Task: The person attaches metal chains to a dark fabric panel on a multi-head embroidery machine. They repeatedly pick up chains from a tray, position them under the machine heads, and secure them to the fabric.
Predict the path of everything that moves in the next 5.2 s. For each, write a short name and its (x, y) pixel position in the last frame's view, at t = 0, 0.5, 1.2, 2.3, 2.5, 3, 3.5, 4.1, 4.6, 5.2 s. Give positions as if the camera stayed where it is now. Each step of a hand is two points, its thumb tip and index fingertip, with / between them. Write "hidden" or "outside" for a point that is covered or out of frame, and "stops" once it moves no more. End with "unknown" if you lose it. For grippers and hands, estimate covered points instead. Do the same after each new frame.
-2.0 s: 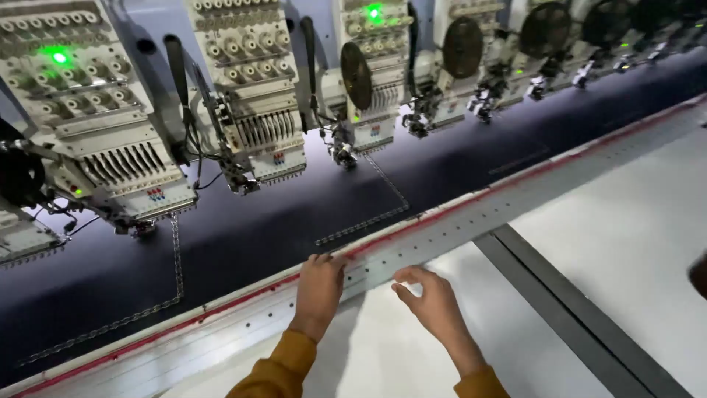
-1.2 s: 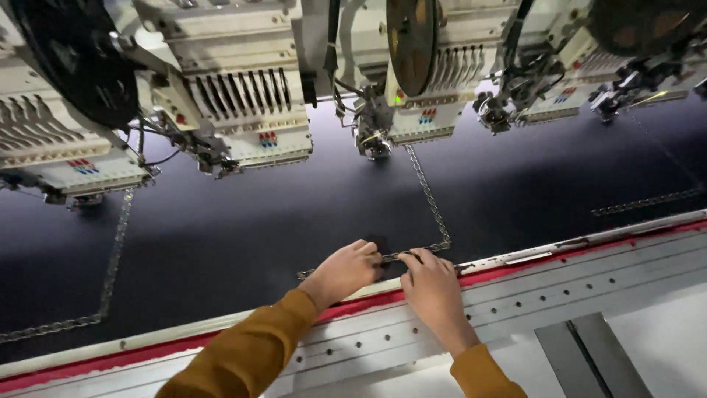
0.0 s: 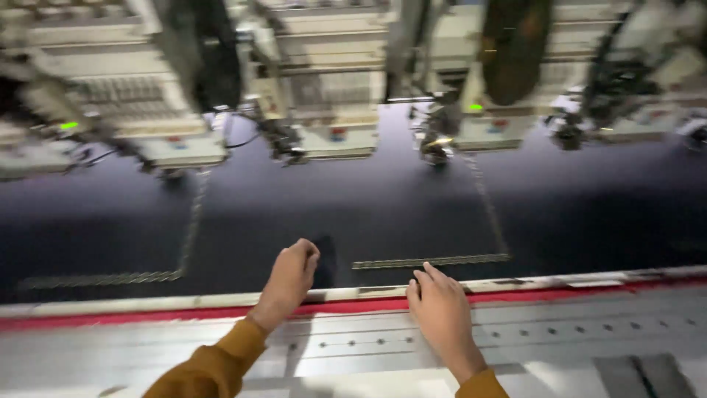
left hand: (312, 255)/(317, 258) (167, 284)/(174, 279) (162, 258)/(169, 256) (178, 267)/(191, 251) (200, 299)/(196, 253) (220, 280)/(231, 277) outside outside unknown
right hand: (411, 283)/(416, 273) (243, 275)/(250, 257) (210, 216)/(210, 195) (208, 220)/(210, 197) (199, 239)/(195, 217) (250, 284)/(244, 267) outside/(379, 371) outside unknown

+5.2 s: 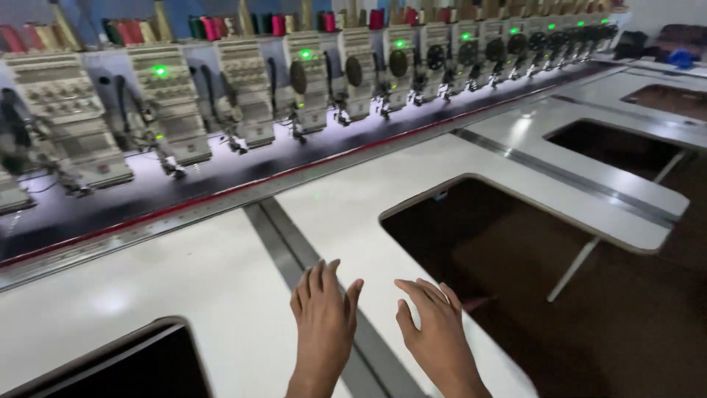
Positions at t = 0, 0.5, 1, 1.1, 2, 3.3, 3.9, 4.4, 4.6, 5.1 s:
left hand: (359, 284)/(337, 264) (475, 227)/(450, 214) (504, 175)/(482, 168) (501, 170)/(480, 164) (403, 129)/(391, 128) (193, 162)/(193, 162) (191, 169)/(190, 168) (192, 170)/(193, 168) (197, 171)/(202, 168) (179, 154)/(182, 155)
right hand: (403, 304)/(397, 284) (502, 246)/(495, 230) (517, 191)/(508, 183) (514, 182)/(504, 174) (411, 131)/(404, 128) (207, 175)/(206, 168) (205, 181)/(201, 175) (206, 173)/(202, 172) (197, 166)/(194, 173) (196, 137)/(197, 138)

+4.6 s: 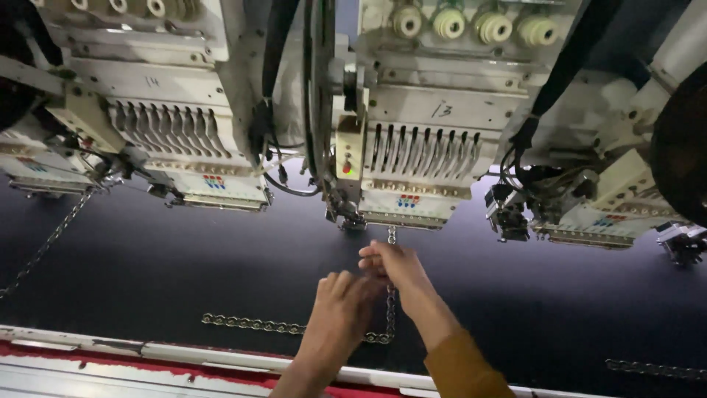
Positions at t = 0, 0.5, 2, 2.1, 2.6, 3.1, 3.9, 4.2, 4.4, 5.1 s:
left hand: (366, 294)/(383, 288) (343, 240)/(350, 246) (373, 319)/(385, 325) (361, 293)/(367, 306) (353, 289)/(350, 294) (354, 290)/(352, 291) (248, 305)/(251, 304) (293, 325)/(291, 326) (322, 327)/(311, 324) (300, 293)/(308, 303)
right hand: (374, 243)/(360, 256) (418, 203)/(420, 204) (391, 234)/(393, 240) (402, 222)/(385, 220) (387, 218)/(377, 222) (399, 290)/(424, 260) (404, 342)/(386, 327) (394, 339)/(394, 349) (389, 336)/(391, 344) (404, 326)/(399, 336)

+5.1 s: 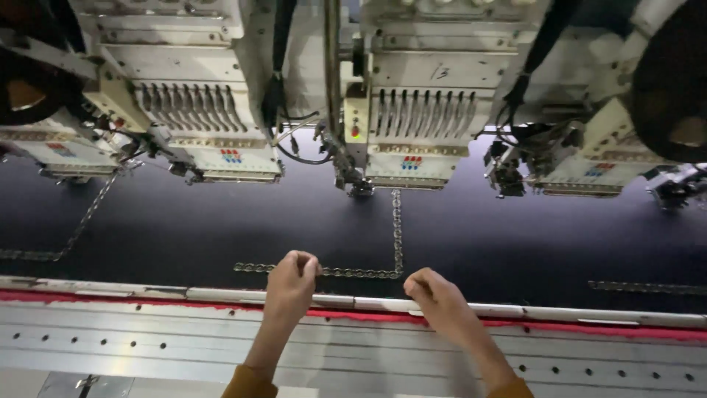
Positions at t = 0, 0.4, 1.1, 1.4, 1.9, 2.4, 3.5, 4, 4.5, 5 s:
left hand: (312, 260)/(321, 269) (340, 283)/(342, 291) (398, 289)/(394, 294) (383, 281)/(380, 290) (494, 268)/(496, 271) (557, 239)/(547, 251) (601, 281)/(613, 283) (559, 249)/(568, 248) (561, 253)/(573, 254) (520, 253)/(524, 256)
right hand: (411, 284)/(407, 294) (443, 299)/(430, 300) (409, 282)/(415, 291) (385, 295)/(403, 286) (561, 248)/(563, 247) (575, 242)/(578, 244) (586, 228)/(579, 237) (586, 193)/(581, 203) (582, 196)/(585, 204) (574, 260)/(573, 242)

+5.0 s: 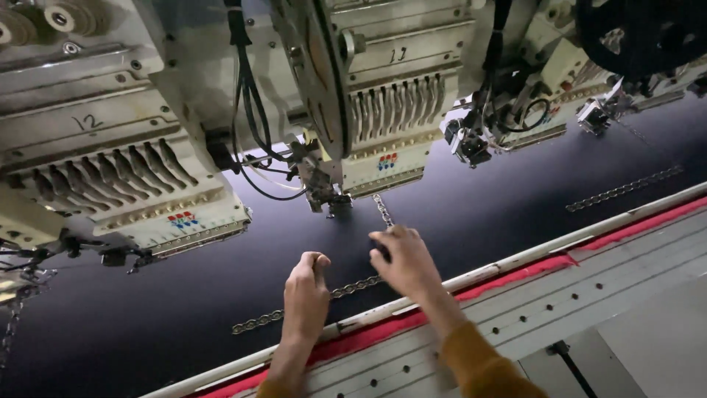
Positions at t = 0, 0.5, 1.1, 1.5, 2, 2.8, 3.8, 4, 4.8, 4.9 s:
left hand: (318, 264)/(327, 264) (337, 266)/(322, 294) (281, 268)/(291, 278) (307, 318)/(312, 314) (328, 319)/(330, 318) (196, 328)/(214, 331) unknown
right hand: (371, 251)/(372, 232) (398, 287)/(396, 268) (419, 292)/(419, 291) (366, 299)/(382, 314) (373, 301)/(380, 305) (280, 324)/(250, 339) unknown

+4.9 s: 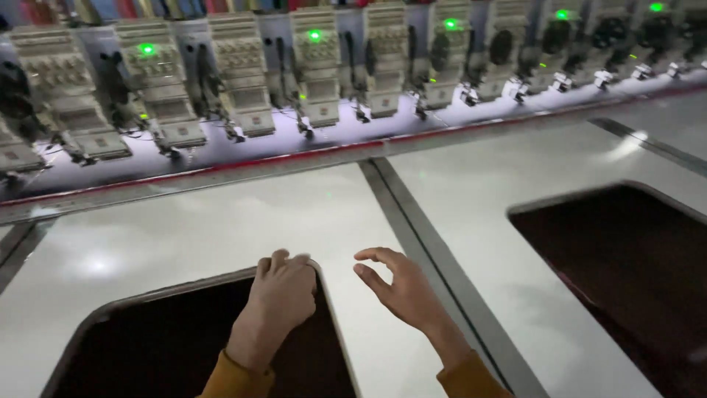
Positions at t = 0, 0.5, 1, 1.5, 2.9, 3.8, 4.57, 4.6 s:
left hand: (299, 291)/(309, 291) (483, 307)/(468, 267) (625, 264)/(610, 235) (680, 216)/(680, 211) (480, 109)/(477, 110) (310, 129)/(310, 128) (313, 134)/(311, 134) (313, 134)/(311, 134)
right hand: (357, 268)/(356, 261) (554, 306)/(536, 287) (674, 264)/(661, 242) outside (486, 111)/(482, 104) (320, 144)/(320, 142) stops

